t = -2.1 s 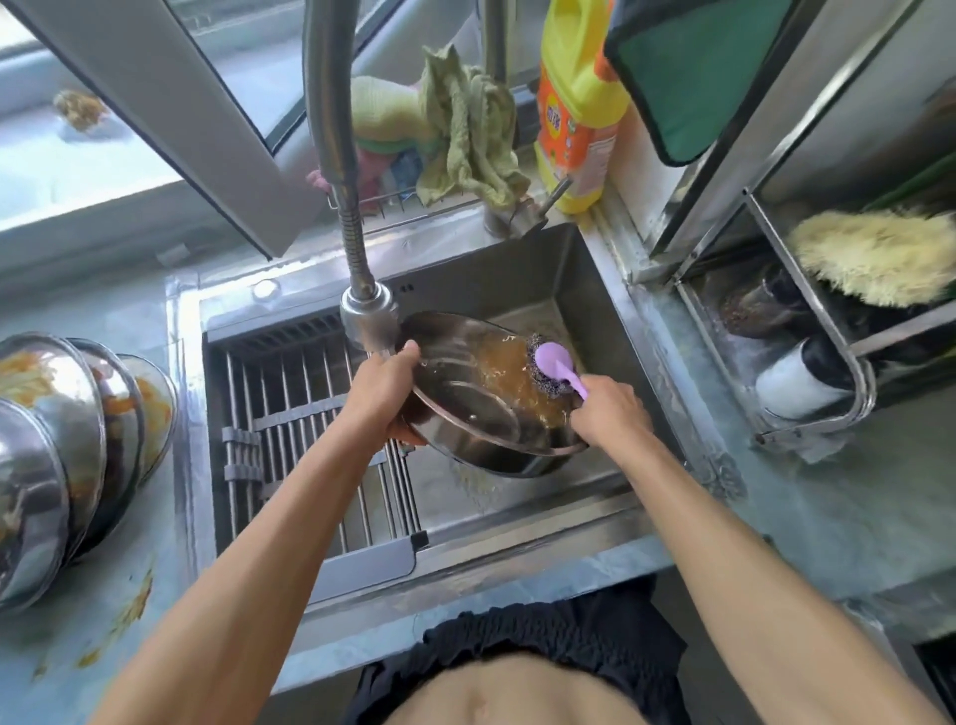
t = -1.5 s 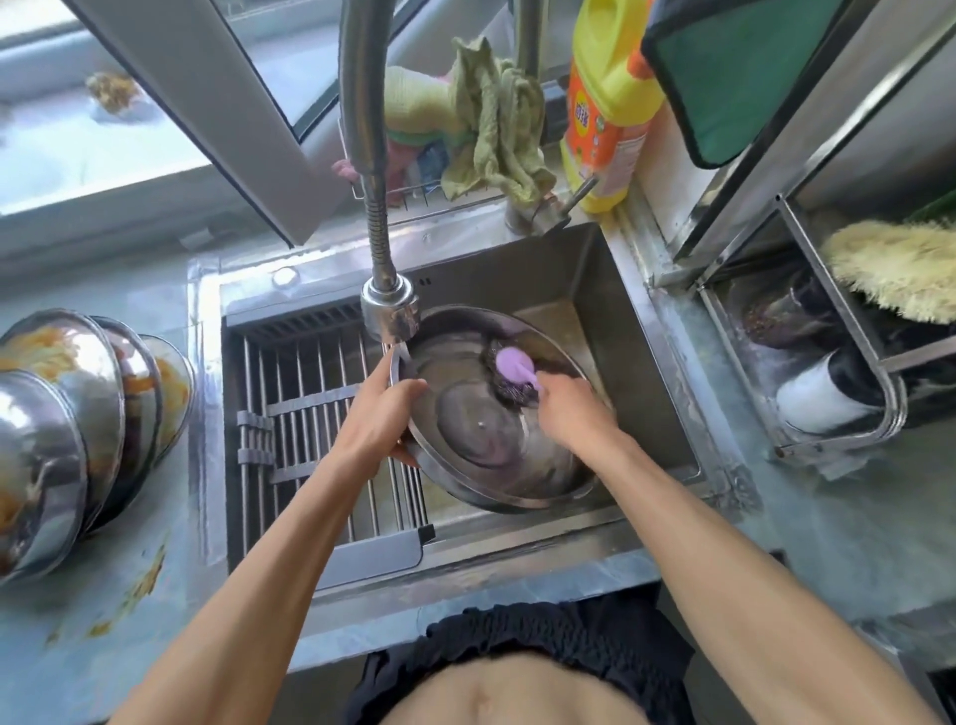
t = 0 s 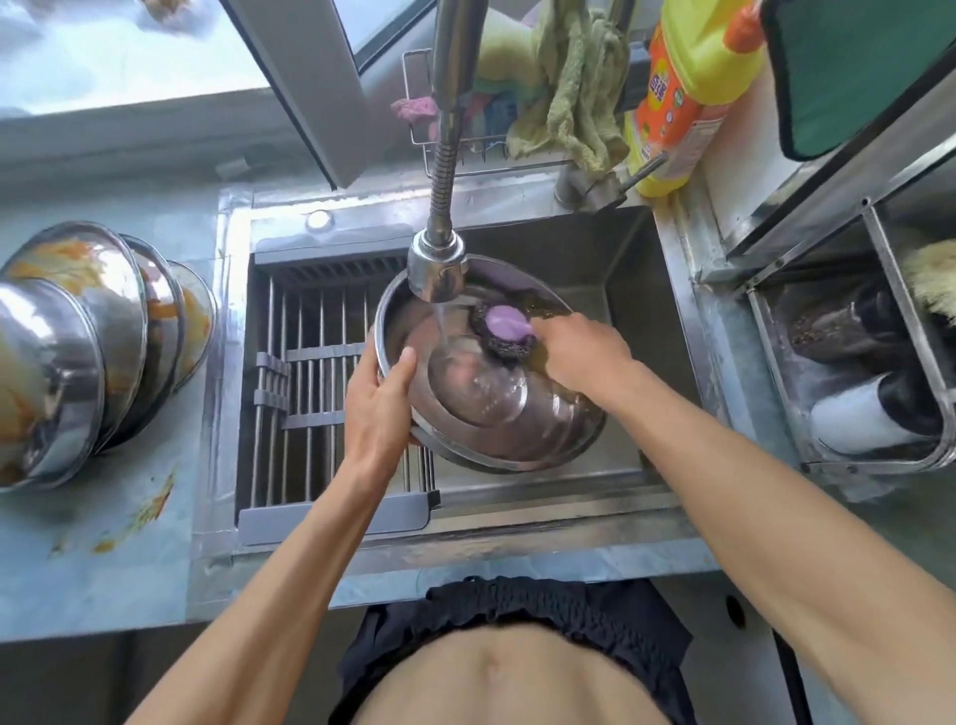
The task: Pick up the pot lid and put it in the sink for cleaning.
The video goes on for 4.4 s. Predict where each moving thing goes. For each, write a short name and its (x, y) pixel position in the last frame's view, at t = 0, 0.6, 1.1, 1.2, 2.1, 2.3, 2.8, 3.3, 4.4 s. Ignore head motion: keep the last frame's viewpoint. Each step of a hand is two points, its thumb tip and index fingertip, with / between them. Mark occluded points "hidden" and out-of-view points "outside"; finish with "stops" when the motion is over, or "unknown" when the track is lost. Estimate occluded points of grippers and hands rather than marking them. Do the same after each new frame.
stainless steel pot lid with black knob: (487, 366) (514, 385) (523, 382) (518, 375) (480, 346) (496, 366) (495, 362) (490, 341) (492, 338)
purple-handled steel wool scrubber: (512, 327) (508, 337) (497, 363) (517, 345) (538, 393) (478, 427) (537, 315) (470, 422) (533, 398)
left hand: (409, 348)/(411, 324) (443, 353)/(439, 327) (447, 351)/(444, 323) (433, 343)/(434, 317) (400, 326)/(396, 297) (422, 335)/(416, 307) (434, 330)/(425, 275) (435, 341)/(417, 277) (433, 349)/(409, 283)
right hand: (556, 344)/(535, 330) (555, 368)/(528, 348) (547, 392)/(515, 374) (562, 377)/(535, 357) (583, 404)/(568, 400) (528, 428)/(494, 426) (576, 320)/(559, 304) (499, 421)/(478, 418) (564, 404)/(557, 395)

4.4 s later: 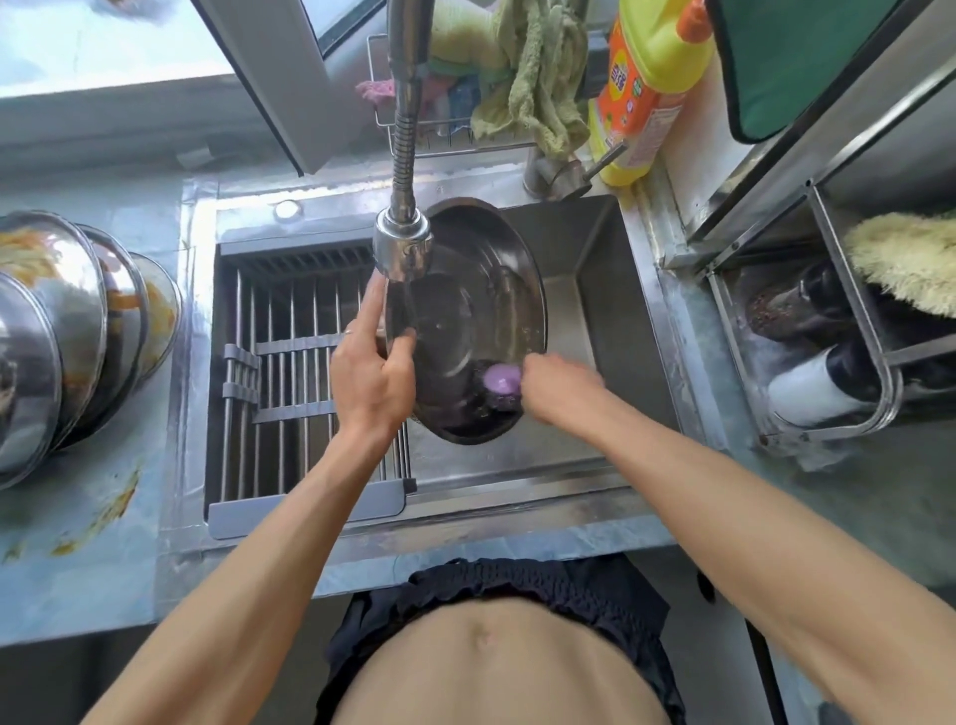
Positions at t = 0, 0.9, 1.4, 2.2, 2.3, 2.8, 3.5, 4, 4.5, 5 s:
stainless steel pot lid with black knob: (463, 321) (463, 322) (461, 318) (448, 281) (440, 286) (438, 294) (438, 296) (462, 317) (465, 319) (451, 293)
purple-handled steel wool scrubber: (506, 383) (538, 359) (551, 295) (432, 375) (462, 372) (423, 384) (437, 385) (546, 329) (533, 292) (475, 365)
left hand: (405, 333)/(379, 266) (404, 340)/(364, 302) (378, 294)/(382, 310) (391, 363)/(380, 331) (383, 359)/(373, 336) (399, 371)/(380, 349) (387, 370)/(372, 350) (418, 381)/(412, 373) (371, 334)/(399, 312) (378, 364)/(375, 323)
right hand: (536, 387)/(530, 380) (527, 399)/(547, 399) (556, 357)/(557, 353) (463, 378)/(441, 379) (496, 377)/(485, 377) (459, 393)/(443, 402) (478, 399)/(463, 396) (545, 391)/(548, 384) (569, 333)/(582, 279) (504, 405)/(493, 377)

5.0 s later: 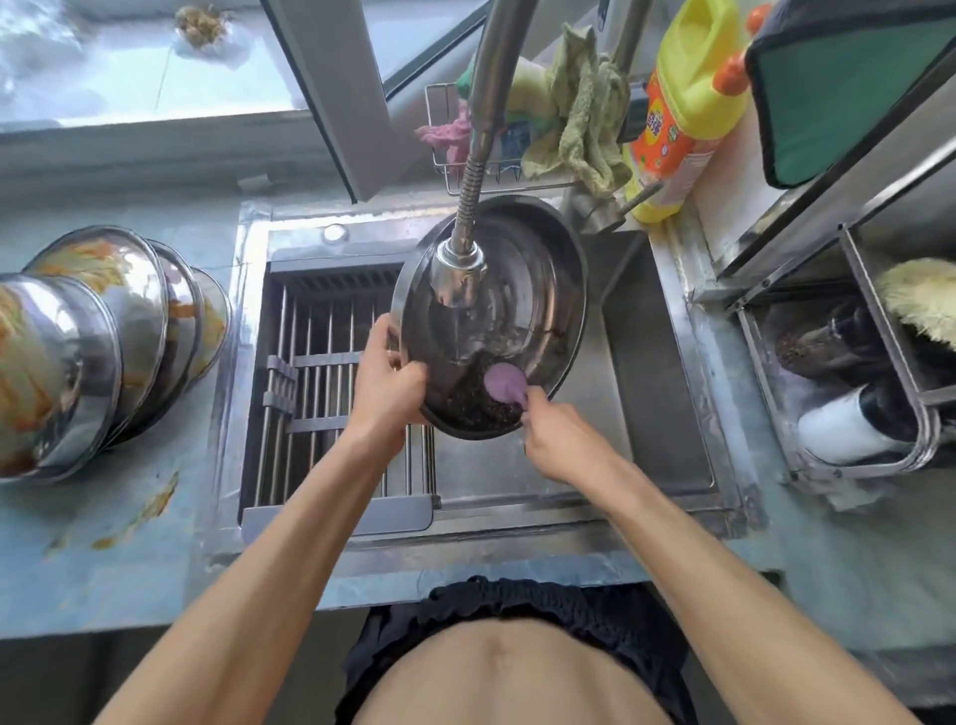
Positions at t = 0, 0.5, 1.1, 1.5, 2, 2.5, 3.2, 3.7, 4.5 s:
stainless steel pot lid with black knob: (491, 317) (482, 327) (497, 324) (502, 360) (513, 377) (508, 376) (550, 370) (532, 372) (534, 356)
purple-handled steel wool scrubber: (508, 387) (525, 386) (454, 395) (505, 298) (454, 405) (517, 299) (478, 387) (475, 330) (611, 353)
left hand: (419, 380)/(418, 341) (412, 391)/(411, 356) (437, 352)/(436, 342) (414, 366)/(425, 353) (423, 341)/(432, 358) (418, 338)/(429, 348) (448, 349)/(460, 377) (432, 359)/(442, 367) (445, 373)/(451, 371)
right hand: (535, 427)/(524, 399) (558, 405)/(538, 399) (488, 410)/(467, 393) (554, 327)/(518, 295) (497, 414)/(467, 395) (543, 300)/(533, 296) (518, 395)/(489, 382) (512, 350)/(484, 335) (627, 386)/(656, 367)

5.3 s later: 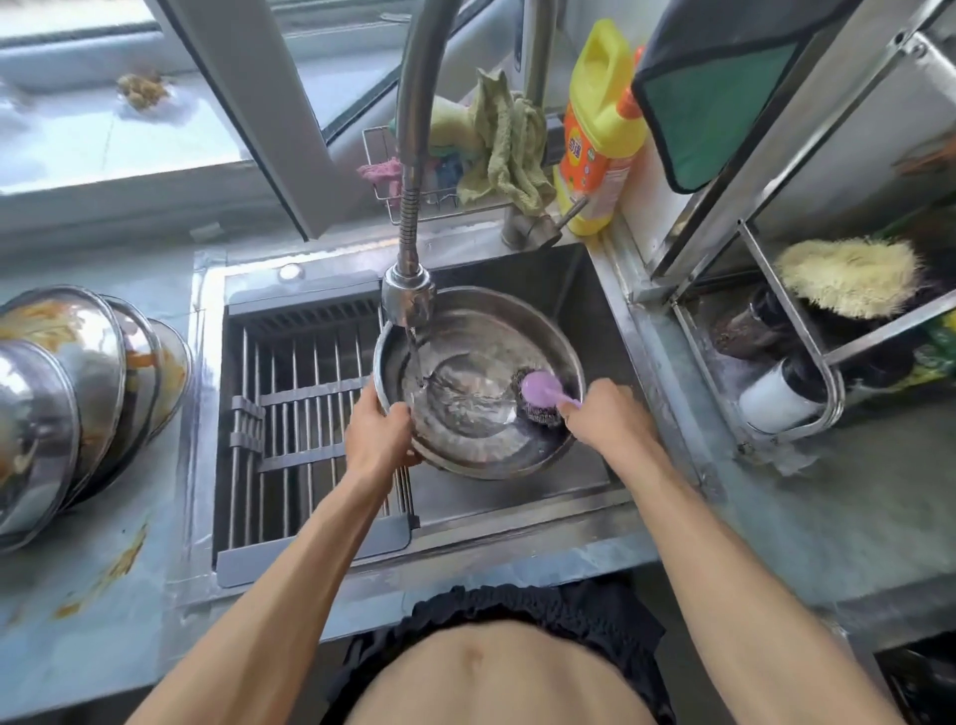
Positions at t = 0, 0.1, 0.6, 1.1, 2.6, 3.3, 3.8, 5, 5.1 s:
stainless steel pot lid with black knob: (478, 384) (475, 400) (476, 414) (460, 413) (463, 371) (469, 371) (443, 348) (482, 374) (490, 380)
purple-handled steel wool scrubber: (545, 393) (540, 394) (445, 326) (445, 308) (485, 441) (565, 361) (532, 379) (580, 368) (589, 348)
left hand: (401, 414)/(411, 384) (404, 413)/(414, 365) (411, 401)/(412, 336) (390, 415)/(389, 343) (403, 412)/(388, 359) (397, 339)/(389, 342) (387, 383)/(373, 321) (408, 421)/(410, 377) (419, 422)/(421, 393)
right hand: (566, 400)/(589, 410) (566, 401)/(573, 398) (477, 335)/(451, 319) (488, 332)/(456, 315) (534, 468)/(502, 443) (557, 425)/(556, 413) (565, 403)/(548, 386) (573, 406)/(589, 400) (583, 395)/(601, 387)

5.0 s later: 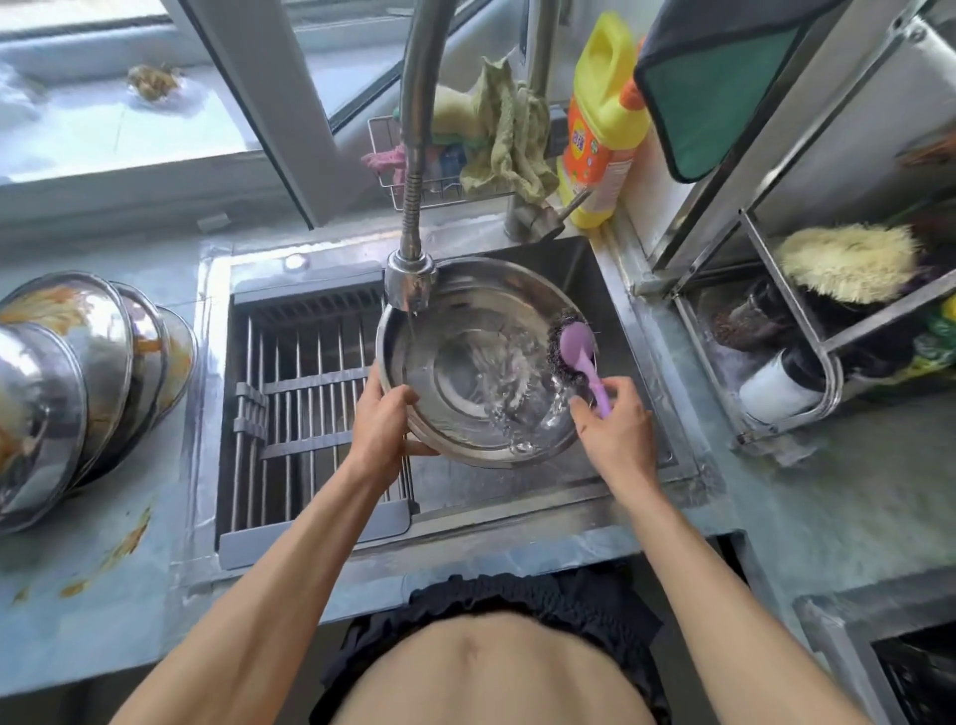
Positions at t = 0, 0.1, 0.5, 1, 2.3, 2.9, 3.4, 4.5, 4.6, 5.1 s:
stainless steel pot lid with black knob: (484, 362) (492, 368) (510, 387) (509, 381) (507, 333) (474, 397) (458, 382) (468, 393) (466, 394) (454, 382)
purple-handled steel wool scrubber: (581, 357) (590, 337) (612, 311) (599, 335) (607, 338) (577, 333) (536, 290) (525, 316) (527, 317) (543, 345)
left hand: (410, 406)/(413, 364) (420, 408)/(423, 380) (447, 404)/(450, 412) (442, 367)/(449, 378) (476, 322)/(472, 352) (407, 397)/(426, 405) (384, 355)/(399, 359) (391, 353)/(409, 360) (388, 355)/(401, 370) (386, 368)/(419, 380)
right hand: (574, 394)/(590, 389) (584, 383)/(602, 376) (600, 359)/(614, 362) (606, 373)/(618, 373) (585, 352)/(588, 381) (523, 358)/(555, 366) (493, 349)/(530, 332) (515, 390)/(526, 353) (511, 382)/(526, 361) (515, 347)/(521, 376)

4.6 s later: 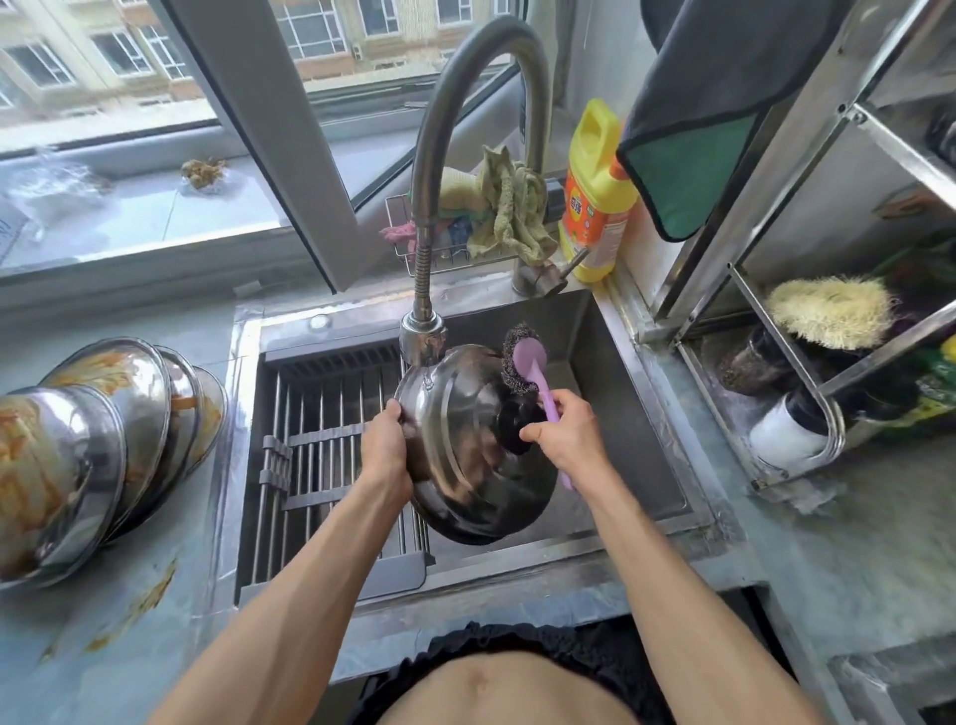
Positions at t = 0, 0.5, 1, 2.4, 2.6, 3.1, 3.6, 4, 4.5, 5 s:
stainless steel pot lid with black knob: (476, 442) (465, 432) (486, 421) (481, 413) (510, 403) (474, 404) (478, 386) (521, 400) (456, 401) (507, 389)
purple-handled steel wool scrubber: (533, 368) (550, 394) (575, 398) (609, 382) (634, 363) (593, 409) (611, 377) (646, 338) (561, 419) (630, 308)
left hand: (402, 407)/(415, 421) (400, 420)/(431, 431) (449, 430)/(451, 431) (401, 426)/(408, 408) (442, 415)/(415, 381) (408, 394)/(415, 367) (401, 453)/(387, 402) (435, 462)/(440, 439) (393, 423)/(405, 382) (431, 475)/(440, 458)
right hand: (520, 430)/(534, 410) (522, 396)/(531, 424) (552, 423)/(557, 419) (578, 416)/(581, 430) (603, 394)/(608, 408) (568, 445)/(569, 434) (571, 431)/(584, 419) (623, 383)/(635, 381) (540, 465)/(540, 457) (592, 374)/(618, 370)

